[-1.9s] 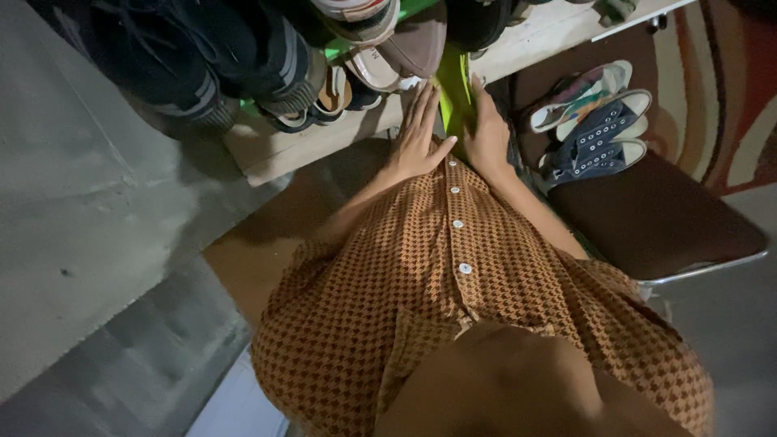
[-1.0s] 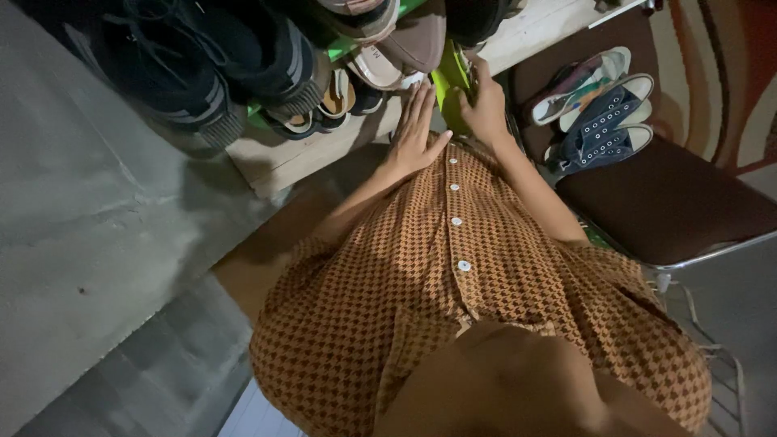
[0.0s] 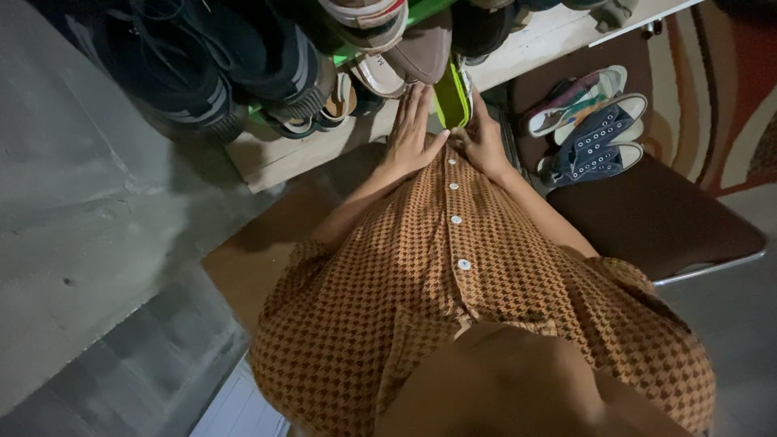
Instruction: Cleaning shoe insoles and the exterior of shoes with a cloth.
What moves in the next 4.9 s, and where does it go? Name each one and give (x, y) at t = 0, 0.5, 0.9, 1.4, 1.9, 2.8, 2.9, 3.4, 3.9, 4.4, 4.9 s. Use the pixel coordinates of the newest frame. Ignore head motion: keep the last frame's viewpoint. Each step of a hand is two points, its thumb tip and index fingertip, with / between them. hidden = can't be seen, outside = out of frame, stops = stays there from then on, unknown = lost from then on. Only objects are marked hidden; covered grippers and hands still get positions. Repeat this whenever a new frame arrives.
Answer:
lime green and white shoe: (454, 93) (452, 91) (460, 91) (461, 95) (453, 84) hidden hidden hidden hidden (428, 96) (428, 96)
left hand: (446, 131)/(426, 83) (448, 132)/(422, 83) (442, 133)/(412, 86) (436, 123)/(413, 84) (436, 126)/(417, 84) (438, 134)/(425, 89) (441, 133)/(424, 89) (439, 135)/(423, 85) (429, 143)/(420, 90) (436, 149)/(444, 96) (514, 168)/(532, 127)
right hand: (452, 128)/(470, 81) (452, 127)/(467, 77) (467, 125)/(479, 77) (467, 128)/(480, 82) (459, 104)/(459, 59) (433, 84)/(443, 72) (432, 81)/(439, 74) (437, 75)/(434, 74) (434, 91)/(440, 73) (456, 127)/(471, 106) (540, 164)/(557, 145)

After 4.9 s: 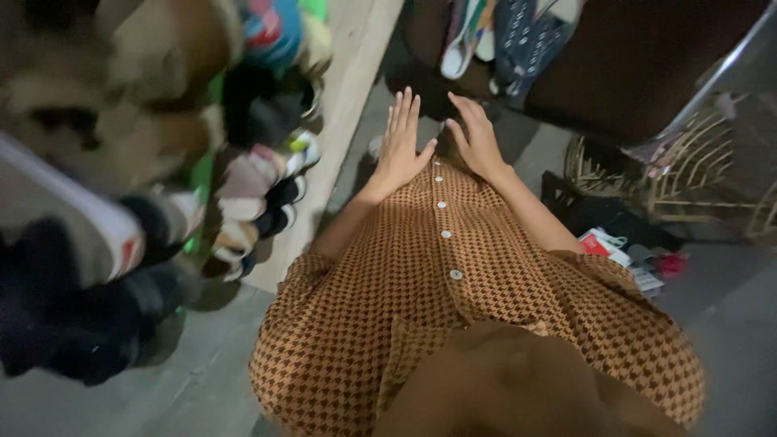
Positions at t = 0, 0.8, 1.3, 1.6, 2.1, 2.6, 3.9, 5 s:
multicolored sneaker: (465, 36) (465, 36) outside outside outside outside outside (314, 179)
gray-beige cloth: outside outside outside outside outside outside outside (414, 114)
left hand: (434, 138)/(415, 93) (493, 69)/(476, 49) (486, 66)/(466, 50) (500, 64)/(482, 19) (444, 44)/outside (400, 52)/(365, 7) (457, 78)/(460, 34) (360, 163)/(346, 118)
right hand: (449, 119)/(450, 91) (510, 64)/(528, 38) (506, 74)/(528, 56) (516, 70)/(524, 43) (485, 64)/(485, 6) outside outside (379, 159)/(412, 97)

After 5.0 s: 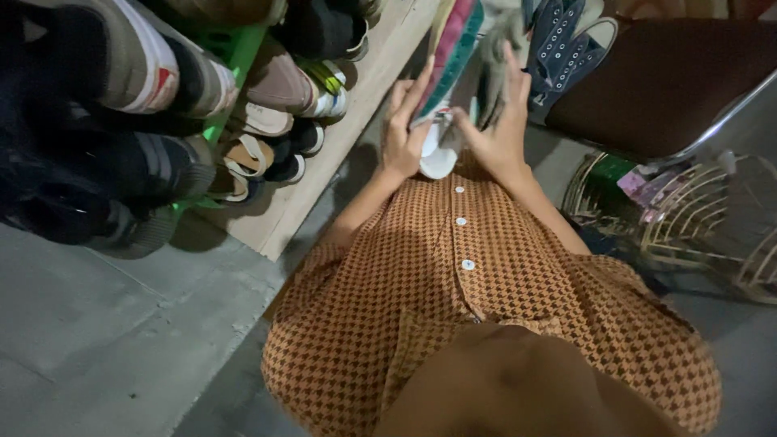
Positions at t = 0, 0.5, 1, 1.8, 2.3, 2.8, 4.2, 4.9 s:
multicolored sneaker: (449, 70) (445, 82) (447, 76) (433, 84) (432, 86) (403, 93) (432, 99) (442, 85)
gray-beige cloth: (495, 73) (478, 100) (457, 89) (528, 96) (438, 118) (479, 141) (503, 102) (554, 95)
left hand: (428, 114)/(426, 62) (427, 118)/(414, 75) (432, 123)/(423, 77) (413, 111)/(400, 76) (427, 122)/(408, 73) (384, 119)/(364, 69) (409, 135)/(392, 91) (399, 129)/(401, 98)
right hand: (449, 114)/(501, 52) (475, 115)/(494, 85) (447, 116)/(468, 73) (520, 115)/(523, 75) (458, 139)/(435, 120) (497, 172)/(472, 161) (467, 124)/(486, 92) (485, 113)/(520, 65)

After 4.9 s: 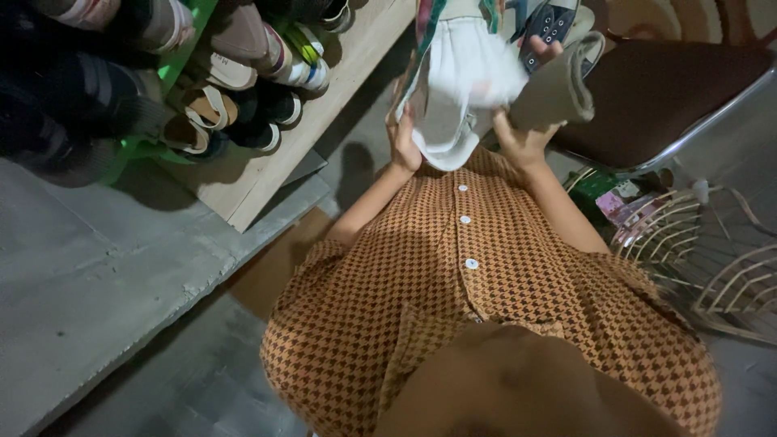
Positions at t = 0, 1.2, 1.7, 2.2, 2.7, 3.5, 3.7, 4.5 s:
multicolored sneaker: (452, 67) (437, 66) (434, 74) (440, 80) (447, 81) (450, 81) (458, 75) (453, 70)
gray-beige cloth: (559, 87) (505, 29) (499, 46) (500, 68) (480, 81) (566, 25) (462, 108) (546, 42)
left hand: (406, 107)/(409, 77) (390, 88)/(413, 72) (387, 79)/(420, 62) (393, 100)/(422, 77) (404, 127)/(413, 75) (409, 136)/(415, 84) (418, 130)/(422, 88) (421, 114)/(419, 58)
right hand: (491, 98)/(529, 53) (509, 65)/(492, 33) (514, 86)/(522, 26) (500, 90)/(505, 59) (503, 106)/(498, 78) (550, 59)/(556, 18) (489, 102)/(501, 93) (507, 87)/(520, 62)

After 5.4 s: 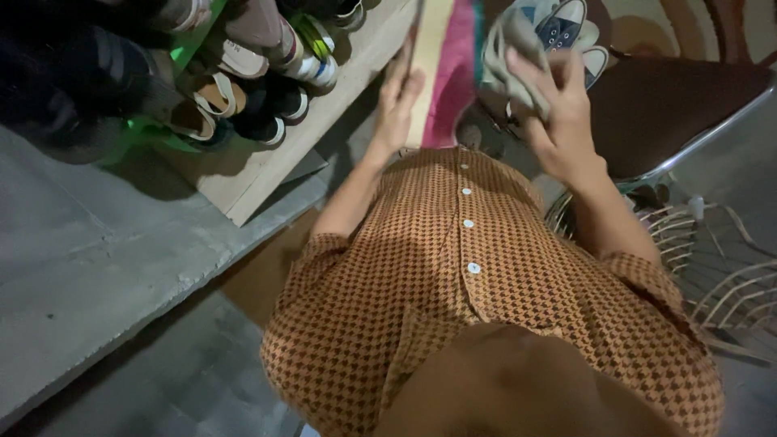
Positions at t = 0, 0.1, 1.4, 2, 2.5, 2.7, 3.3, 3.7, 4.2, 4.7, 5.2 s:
multicolored sneaker: (447, 61) (449, 61) (480, 54) (459, 53) (448, 59) (427, 58) (454, 70) (434, 56) (435, 75) (450, 88) (459, 90)
gray-beige cloth: (512, 61) (478, 63) (502, 84) (452, 94) (450, 152) (518, 119) (511, 61) (448, 132) (451, 170) (466, 147) (513, 97)
left hand: (417, 74)/(411, 37) (430, 77)/(423, 39) (444, 117)/(444, 70) (407, 78)/(422, 27) (422, 61)/(423, 31) (385, 51)/(434, 42) (420, 80)/(451, 70) (408, 65)/(400, 35) (395, 61)/(437, 58) (413, 124)/(422, 60) (433, 149)/(423, 69)
right hand: (516, 108)/(498, 79) (510, 98)/(475, 63) (527, 77)/(504, 58) (467, 99)/(449, 82) (456, 159)/(436, 149) (505, 134)/(502, 130) (471, 107)/(494, 58) (449, 149)/(446, 113) (456, 174)/(452, 157) (458, 156)/(472, 144) (503, 107)/(507, 86)

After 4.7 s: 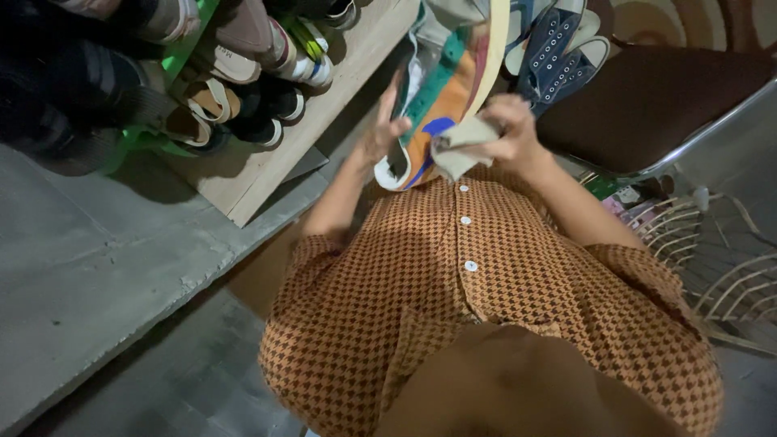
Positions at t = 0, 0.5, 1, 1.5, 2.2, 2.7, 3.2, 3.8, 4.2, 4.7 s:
multicolored sneaker: (446, 87) (455, 90) (442, 81) (434, 112) (457, 102) (453, 78) (440, 67) (457, 74) (449, 78) (458, 71)
gray-beige cloth: (464, 147) (510, 95) (509, 101) (491, 82) (525, 79) (474, 120) (443, 169) (520, 78) (529, 50) (464, 147)
left hand: (409, 125)/(417, 59) (430, 150)/(418, 69) (433, 139)/(405, 62) (429, 141)/(426, 76) (438, 143)/(420, 84) (429, 128)/(416, 76) (401, 102)/(388, 60) (415, 99)/(411, 59) (436, 110)/(421, 71) (429, 92)/(419, 52)
right hand: (456, 155)/(470, 143) (500, 105)/(503, 84) (493, 122)/(499, 81) (496, 89)/(479, 76) (519, 74)/(517, 79) (485, 112)/(468, 108) (465, 169)/(440, 156) (496, 112)/(513, 70) (511, 72)/(518, 19) (475, 171)/(468, 160)

